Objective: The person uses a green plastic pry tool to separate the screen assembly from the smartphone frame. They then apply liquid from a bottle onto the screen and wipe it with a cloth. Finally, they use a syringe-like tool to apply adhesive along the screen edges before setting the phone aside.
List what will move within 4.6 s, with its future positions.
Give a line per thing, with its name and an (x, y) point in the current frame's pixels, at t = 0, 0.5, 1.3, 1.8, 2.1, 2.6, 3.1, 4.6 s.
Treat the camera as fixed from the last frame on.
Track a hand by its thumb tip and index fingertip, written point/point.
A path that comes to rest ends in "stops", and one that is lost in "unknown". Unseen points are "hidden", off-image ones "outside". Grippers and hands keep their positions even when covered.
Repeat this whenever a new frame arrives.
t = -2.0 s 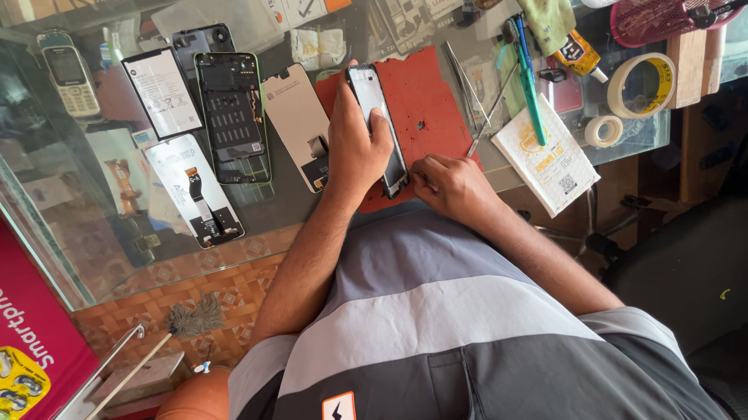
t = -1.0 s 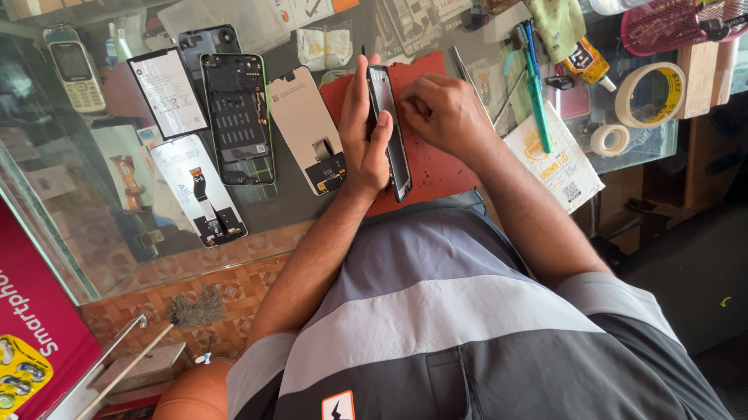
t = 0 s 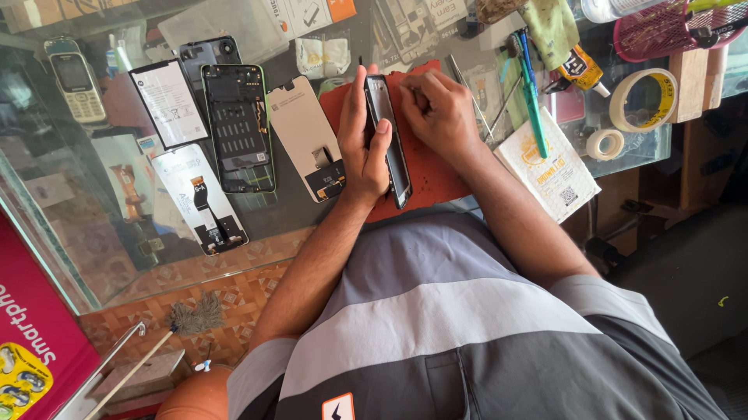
right hand: (405, 89)/(405, 84) (395, 95)/(395, 86) (422, 192)/(420, 186) (417, 161)/(417, 154) (401, 109)/(405, 103) (396, 88)/(396, 80) (413, 159)/(414, 153) (411, 86)/(408, 81)

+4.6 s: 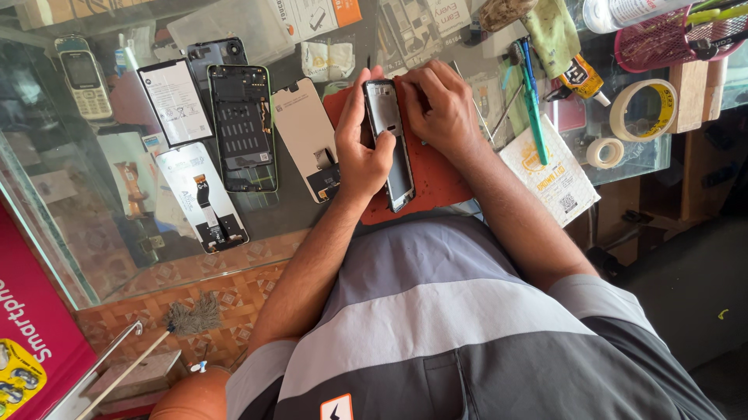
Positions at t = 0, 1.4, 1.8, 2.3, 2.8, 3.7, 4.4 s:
smartphone frame with silver and black panel: (389, 144) (391, 143) (393, 143) (381, 160) (373, 141) (391, 148) (393, 149)
left hand: (380, 135)/(364, 69) (382, 129)/(364, 68) (385, 143)/(361, 92) (388, 166)/(353, 148) (373, 144)/(340, 96) (381, 129)/(373, 72) (377, 129)/(359, 63)
right hand: (410, 85)/(407, 80) (434, 199)/(427, 193) (431, 190)/(433, 188) (424, 185)/(427, 177) (421, 167)/(425, 160) (407, 91)/(409, 85) (410, 93)/(412, 88)

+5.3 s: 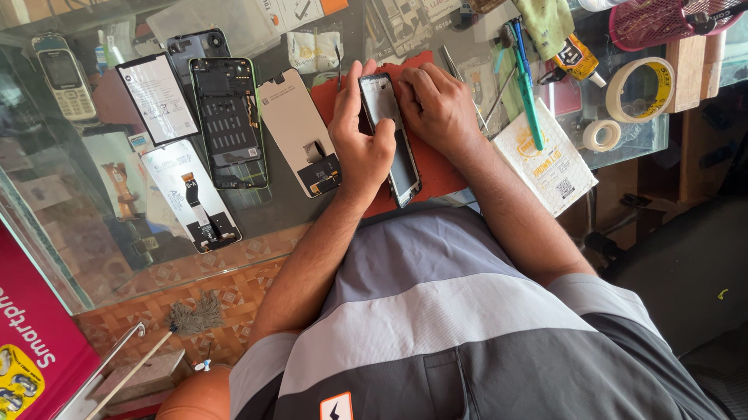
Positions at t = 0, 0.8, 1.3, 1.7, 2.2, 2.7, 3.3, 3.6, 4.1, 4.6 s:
smartphone frame with silver and black panel: (390, 139) (392, 138) (389, 137) (389, 138) (391, 139) (391, 140) (389, 136) (389, 142) (392, 147) (371, 126)
small metal blade: hidden hidden hidden hidden hidden hidden hidden (446, 206) (426, 199) (499, 119)
left hand: (379, 120)/(354, 60) (380, 117)/(360, 59) (378, 115)/(359, 60) (377, 115)/(359, 60) (380, 120)/(358, 62) (379, 119)/(359, 62) (378, 115)/(361, 62) (375, 129)/(360, 80) (379, 140)/(361, 92) (356, 118)/(332, 60)
right hand: (403, 85)/(405, 78) (413, 140)/(411, 130) (429, 188)/(426, 179) (427, 183)/(429, 177) (411, 121)/(413, 115) (399, 78)/(402, 74) (426, 183)/(425, 176) (432, 194)/(430, 188) (429, 203)/(425, 196) (493, 95)/(493, 88)

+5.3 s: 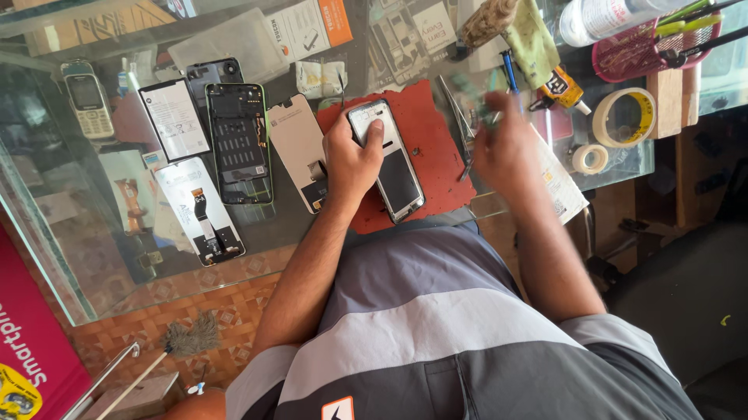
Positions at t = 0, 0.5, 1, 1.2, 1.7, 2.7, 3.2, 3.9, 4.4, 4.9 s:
smartphone frame with silver and black panel: (387, 160) (385, 163) (384, 161) (383, 161) (383, 160) (383, 161) (384, 159) (361, 150) (356, 148) (379, 157)
green toothbrush: (497, 117) (421, 136) (421, 143) (423, 150) (437, 180) (430, 170) (426, 159) (413, 117) (413, 119) (422, 118)
left hand: (378, 122)/(372, 110) (376, 122)/(371, 114) (374, 118)/(371, 110) (374, 119)/(370, 109) (374, 119)/(370, 114) (374, 119)/(370, 112) (376, 118)/(370, 112) (367, 109)/(364, 112) (362, 106)/(363, 108) (375, 114)/(371, 109)
right hand: (482, 123)/(491, 93) (411, 144)/(398, 102) (423, 153)/(404, 116) (417, 158)/(402, 122) (443, 194)/(415, 154) (439, 189)/(413, 143) (425, 170)/(410, 132) (420, 136)/(387, 99) (418, 134)/(385, 96) (417, 133)/(397, 94)

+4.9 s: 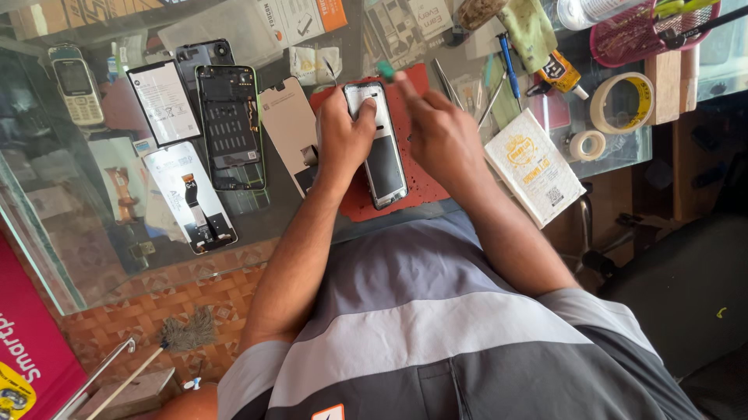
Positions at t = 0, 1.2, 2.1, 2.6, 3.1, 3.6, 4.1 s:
green toothbrush: (418, 103) (400, 93) (428, 92) (416, 123) (385, 129) (396, 126) (420, 143)
left hand: (371, 100)/(367, 95) (383, 116)/(380, 99) (374, 112)/(371, 105) (373, 114)/(372, 110) (370, 112)/(365, 118) (375, 112)/(369, 109) (374, 110)/(368, 105)
right hand: (413, 119)/(393, 78) (396, 97)/(405, 83) (426, 109)/(425, 71) (410, 137)/(390, 94) (396, 147)/(362, 104) (403, 142)/(384, 94) (420, 163)/(398, 116)

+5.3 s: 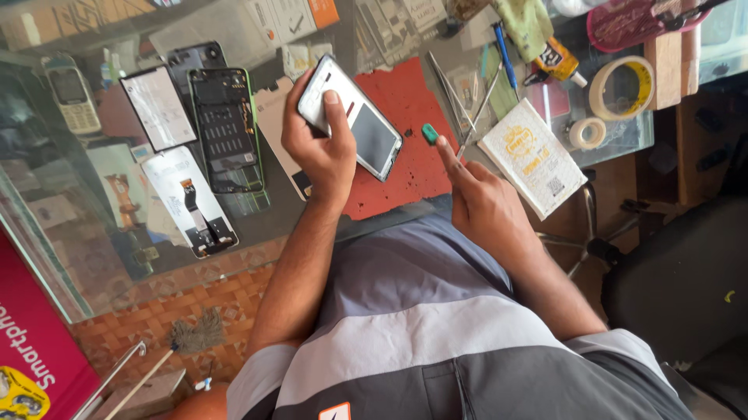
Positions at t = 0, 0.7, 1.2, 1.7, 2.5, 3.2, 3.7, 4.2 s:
smartphone frame with silver and black panel: (351, 118) (357, 142) (356, 148) (357, 150) (361, 152) (356, 150) (354, 148) (349, 139)
green toothbrush: (457, 168) (444, 170) (429, 174) (431, 206) (430, 217) (427, 188) (417, 162) (421, 180)
left hand: (331, 95)/(317, 75) (359, 134)/(319, 112) (356, 138)/(315, 123) (350, 138)/(311, 126) (359, 144)/(322, 134) (346, 140)/(312, 128) (343, 138)/(307, 124) (327, 126)/(299, 110)
right hand: (458, 187)/(440, 139) (439, 186)/(424, 137) (431, 195)/(413, 148) (431, 218)/(414, 172) (433, 225)/(412, 191) (428, 201)/(414, 153) (417, 181)/(410, 127) (421, 202)/(415, 147)

